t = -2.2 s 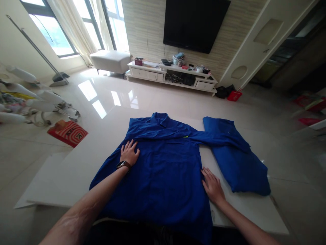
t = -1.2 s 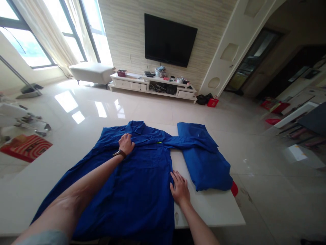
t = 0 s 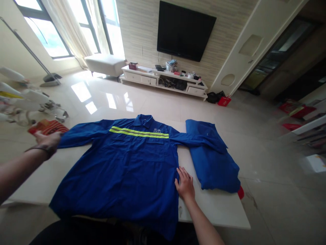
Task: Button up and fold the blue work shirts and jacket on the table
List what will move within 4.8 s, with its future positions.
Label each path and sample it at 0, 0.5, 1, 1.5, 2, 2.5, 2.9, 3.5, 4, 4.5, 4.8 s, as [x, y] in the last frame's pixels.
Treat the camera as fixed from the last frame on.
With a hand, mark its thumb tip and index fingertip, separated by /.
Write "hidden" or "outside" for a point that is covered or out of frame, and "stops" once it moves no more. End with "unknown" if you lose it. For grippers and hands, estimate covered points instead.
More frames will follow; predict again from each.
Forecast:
blue work shirt with reflective yellow stripes: hidden [134, 158] [136, 156] [140, 149] [139, 149] [139, 149] [140, 150] [137, 151] [140, 150] stops
right hand: [178, 179]/[177, 168] [178, 178]/[177, 167] [178, 179]/[177, 167] [178, 178]/[178, 167] [178, 178]/[178, 168] [123, 216]/[122, 198] [122, 204]/[121, 195] [134, 173]/[134, 176] [139, 165]/[140, 168] [139, 167]/[138, 167] [141, 167]/[141, 169]

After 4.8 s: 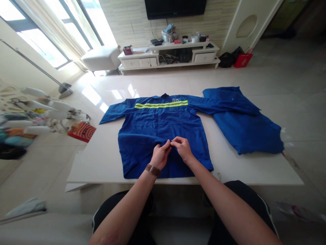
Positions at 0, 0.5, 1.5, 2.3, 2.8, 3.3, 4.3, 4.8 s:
left hand: [171, 140]/[164, 145] [172, 142]/[169, 145] [177, 147]/[172, 150] [146, 164]/[149, 159] [140, 165]/[147, 161] [114, 168]/[119, 166] [158, 173]/[161, 175] [160, 168]/[159, 170]
right hand: [171, 142]/[172, 144] [171, 139]/[171, 142] [171, 142]/[173, 143] [179, 135]/[181, 137] [180, 136]/[181, 137] [179, 136]/[180, 137] [166, 157]/[166, 156] [169, 167]/[168, 167]

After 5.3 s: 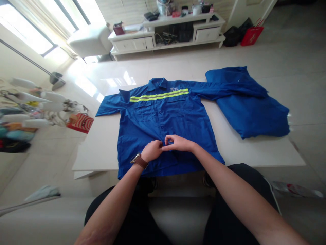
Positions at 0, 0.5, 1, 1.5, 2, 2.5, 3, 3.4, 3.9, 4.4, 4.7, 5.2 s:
left hand: [164, 147]/[162, 152] [163, 145]/[163, 149] [161, 144]/[164, 143] [163, 145]/[166, 146] [171, 152]/[168, 152] [166, 167]/[162, 167] [164, 149]/[165, 147] [165, 141]/[162, 139] [166, 139]/[164, 137] [163, 139]/[166, 137] [164, 140]/[167, 138] [166, 140]/[169, 141]
right hand: [164, 150]/[166, 146] [167, 142]/[166, 144] [168, 142]/[166, 142] [169, 139]/[167, 140] [173, 137]/[172, 137] [175, 160]/[174, 161] [170, 145]/[169, 146] [171, 141]/[167, 138] [168, 137]/[167, 137] [168, 136]/[166, 137] [169, 135]/[168, 136] [171, 135]/[171, 136]

